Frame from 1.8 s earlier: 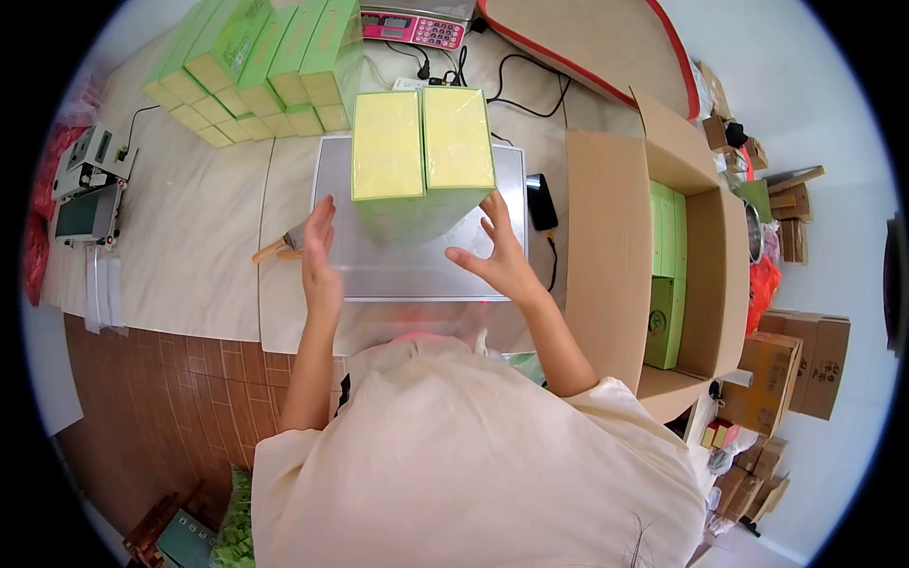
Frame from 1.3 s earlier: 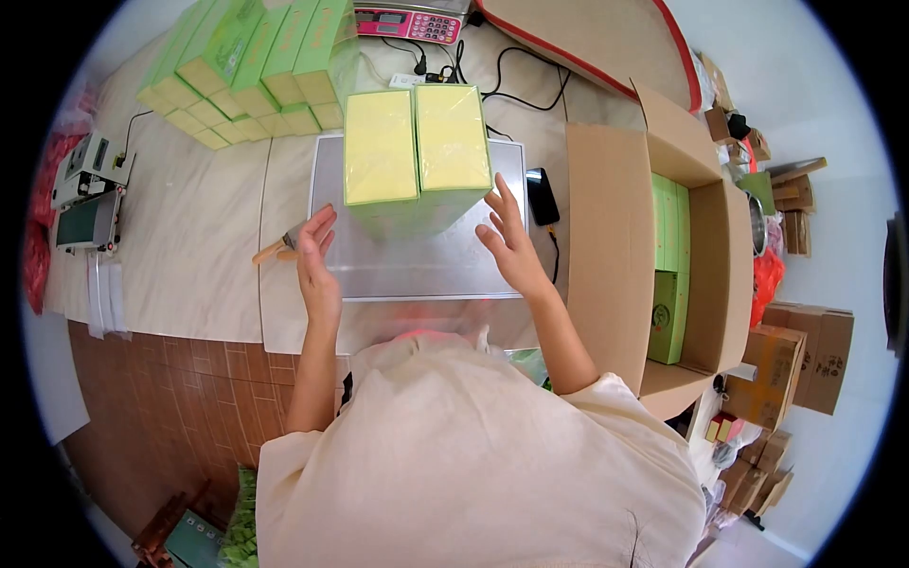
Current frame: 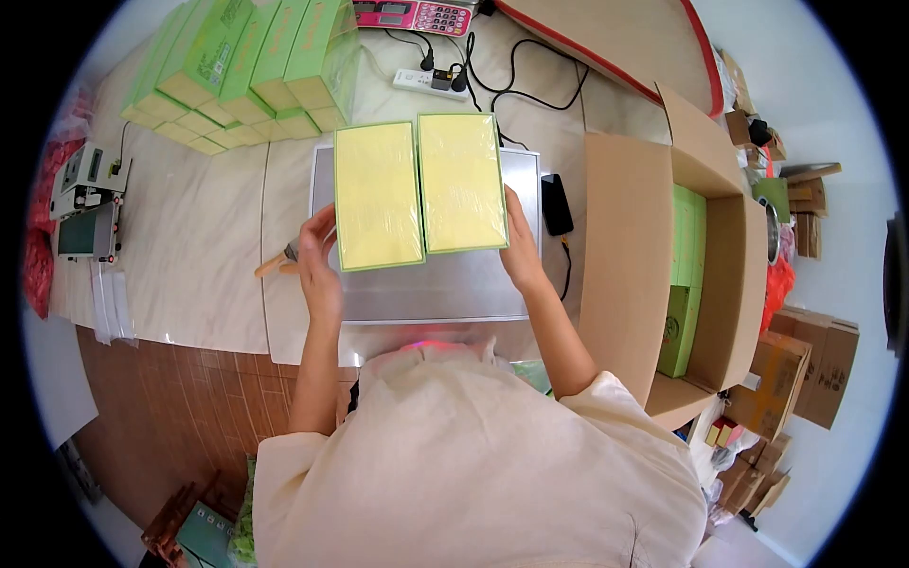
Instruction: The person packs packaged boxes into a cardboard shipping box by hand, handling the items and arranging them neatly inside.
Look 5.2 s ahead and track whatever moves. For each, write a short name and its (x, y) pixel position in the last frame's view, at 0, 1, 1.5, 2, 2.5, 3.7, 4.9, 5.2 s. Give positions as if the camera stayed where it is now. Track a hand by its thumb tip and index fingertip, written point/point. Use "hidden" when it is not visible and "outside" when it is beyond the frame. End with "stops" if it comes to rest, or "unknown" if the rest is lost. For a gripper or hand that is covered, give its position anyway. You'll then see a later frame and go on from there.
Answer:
green shrink-wrapped tea box: (378, 196) (362, 356) (281, 301) (237, 303) (233, 354) (233, 406) (392, 352) (394, 354)
green shrink-wrapped tea box: (462, 182) (460, 345) (452, 373) (422, 318) (392, 251) (273, 300) (462, 295) (432, 292)
left hand: (313, 230)/(327, 208) (354, 332)/(405, 331) (219, 305)/(261, 271) (188, 330)/(217, 293) (200, 377)/(215, 351) (207, 437)/(213, 411) (410, 380)/(417, 355) (406, 387)/(401, 362)
right hand: (495, 200)/(495, 174) (506, 325)/(488, 304) (476, 374)/(471, 341) (445, 310)/(437, 266) (410, 232)/(373, 242) (287, 311)/(249, 292) (488, 266)/(471, 244) (431, 272)/(417, 236)

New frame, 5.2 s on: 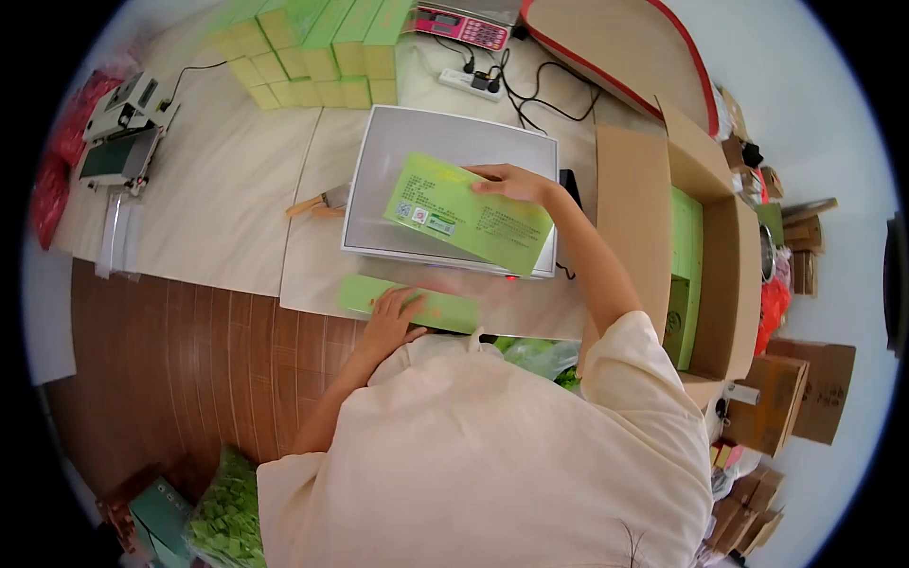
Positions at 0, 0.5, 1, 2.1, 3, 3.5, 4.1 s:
green shrink-wrapped tea box: (467, 214) (466, 201) (460, 195) (459, 249) (470, 223) (408, 190) (453, 200)
left hand: (420, 329)/(421, 297) (359, 313)/(350, 292) (338, 319)/(330, 305) (340, 325)/(340, 315) (439, 221)/(419, 197) (393, 218)/(354, 200) (409, 253)/(373, 228)
right hand: (470, 191)/(458, 171) (475, 248)/(468, 186) (474, 236)/(461, 184) (481, 287)/(458, 230) (520, 215)/(489, 214) (511, 229)/(524, 193) (460, 239)/(459, 173)

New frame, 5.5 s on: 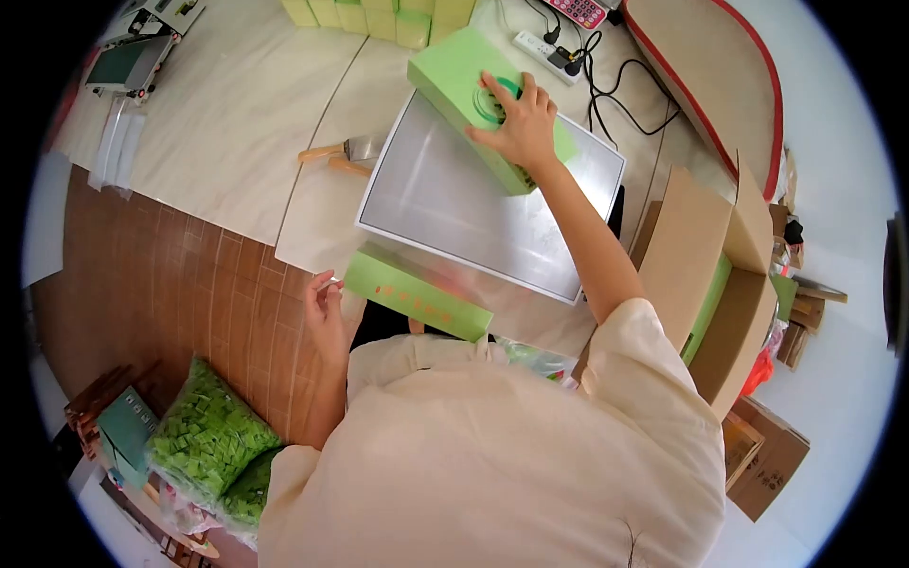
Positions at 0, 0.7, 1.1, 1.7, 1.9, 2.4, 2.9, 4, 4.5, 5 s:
green shrink-wrapped tea box: (418, 294) (418, 294) (418, 294) (418, 294) (418, 294) (418, 294) (418, 294) (425, 296) (485, 254) (503, 195)
green shrink-wrapped tea box: (487, 108) (529, 270) (569, 296) (637, 359) (661, 370) (719, 388) (680, 372) stops
left hand: (331, 288)/(329, 274) (334, 276)/(334, 261) (504, 292)/(498, 241) (663, 374)/(649, 307) (692, 379)/(680, 322) (677, 398)/(681, 375) (610, 307)/(609, 296) (322, 308)/(321, 290) (327, 236)/(329, 215) (385, 218)/(386, 206)
right hand: (474, 138)/(487, 82) (524, 317)/(529, 261) (624, 332)/(585, 303) (668, 383)/(649, 359) (687, 405)/(676, 379) (728, 423)/(731, 408) (688, 381)/(700, 384) (423, 317)/(406, 283) (489, 272)/(500, 219) (525, 192)/(529, 154)

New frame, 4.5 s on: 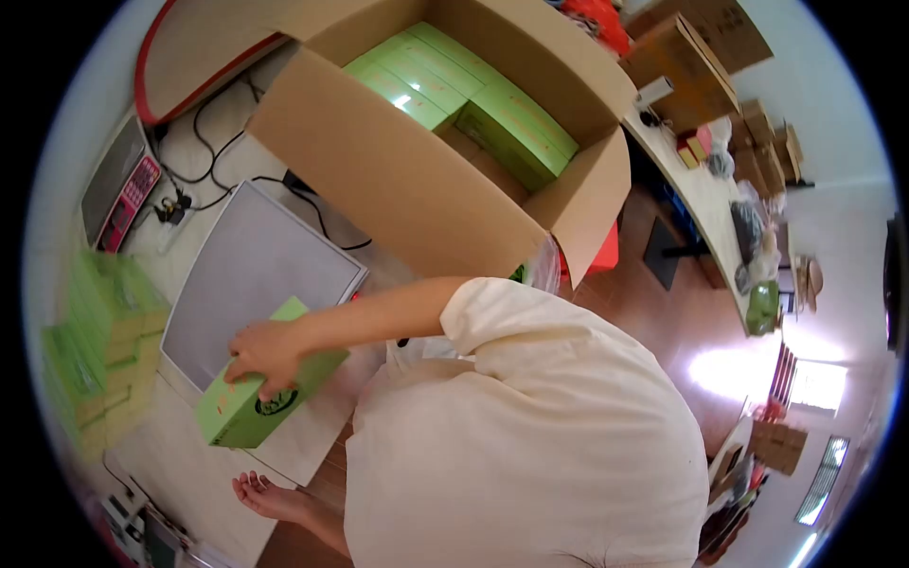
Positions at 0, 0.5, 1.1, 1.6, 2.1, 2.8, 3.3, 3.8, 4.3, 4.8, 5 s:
green shrink-wrapped tea box: (270, 381) (250, 323) (214, 335) (174, 342) (250, 334) (261, 356) (212, 384) (234, 369) (254, 345) (262, 341) (239, 338)
left hand: (244, 486)/(235, 478) (234, 450)/(230, 443) (249, 452)/(247, 444) (257, 464)/(253, 457) (255, 470)/(250, 461) (248, 403)/(246, 377) (238, 395)/(224, 404) (244, 403)/(247, 364) (224, 393)/(206, 384) (259, 361)/(231, 353) (230, 361)/(205, 356)
right hand: (268, 398)/(232, 377) (238, 320)/(216, 302) (260, 340)/(210, 333) (200, 350)/(164, 340) (300, 339)/(248, 333) (281, 306)/(284, 327) (274, 408)/(210, 345) (237, 333)/(240, 308) (298, 359)/(242, 305) (303, 352)/(247, 323) (270, 354)/(220, 325)

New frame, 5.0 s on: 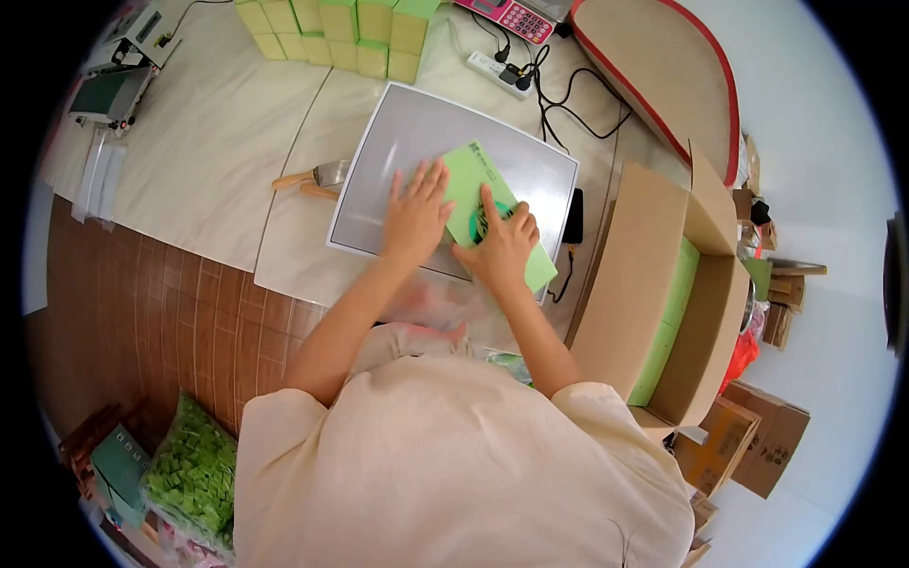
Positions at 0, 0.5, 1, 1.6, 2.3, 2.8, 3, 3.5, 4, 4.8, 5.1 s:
green shrink-wrapped tea box: (487, 217) (441, 236) (451, 213) (487, 222) (481, 229) (452, 172) (461, 169) (489, 190) (525, 267) (693, 381) (674, 371)
left hand: (448, 203)/(443, 169) (405, 230)/(398, 204) (426, 218)/(384, 194) (415, 263)/(401, 234) (333, 254)/(333, 242) (328, 268)/(330, 255) (345, 268)/(351, 253) (372, 253)/(374, 223) (510, 262)/(483, 219) (595, 339)/(595, 330) (556, 319)/(557, 310)
right hand: (461, 246)/(487, 189) (497, 205)/(454, 211) (450, 282)/(511, 205) (461, 254)/(486, 191) (480, 273)/(478, 214) (453, 219)/(452, 158) (443, 203)/(446, 142) (549, 188)/(486, 162) (573, 267)/(542, 249) (706, 400)/(713, 392) (678, 372)/(697, 364)

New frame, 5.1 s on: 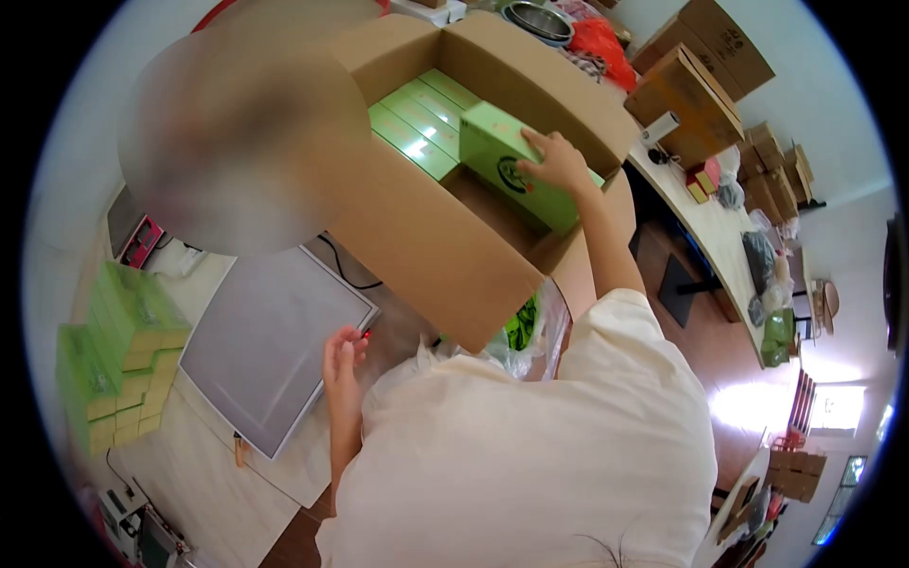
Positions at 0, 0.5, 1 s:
green shrink-wrapped tea box: (521, 166) (507, 193) (486, 201)
left hand: (346, 341)/(349, 327) (345, 335)/(349, 322) (325, 361)/(330, 349)
right hand: (521, 165)/(527, 131) (509, 198)/(512, 161) (425, 173)/(426, 156)

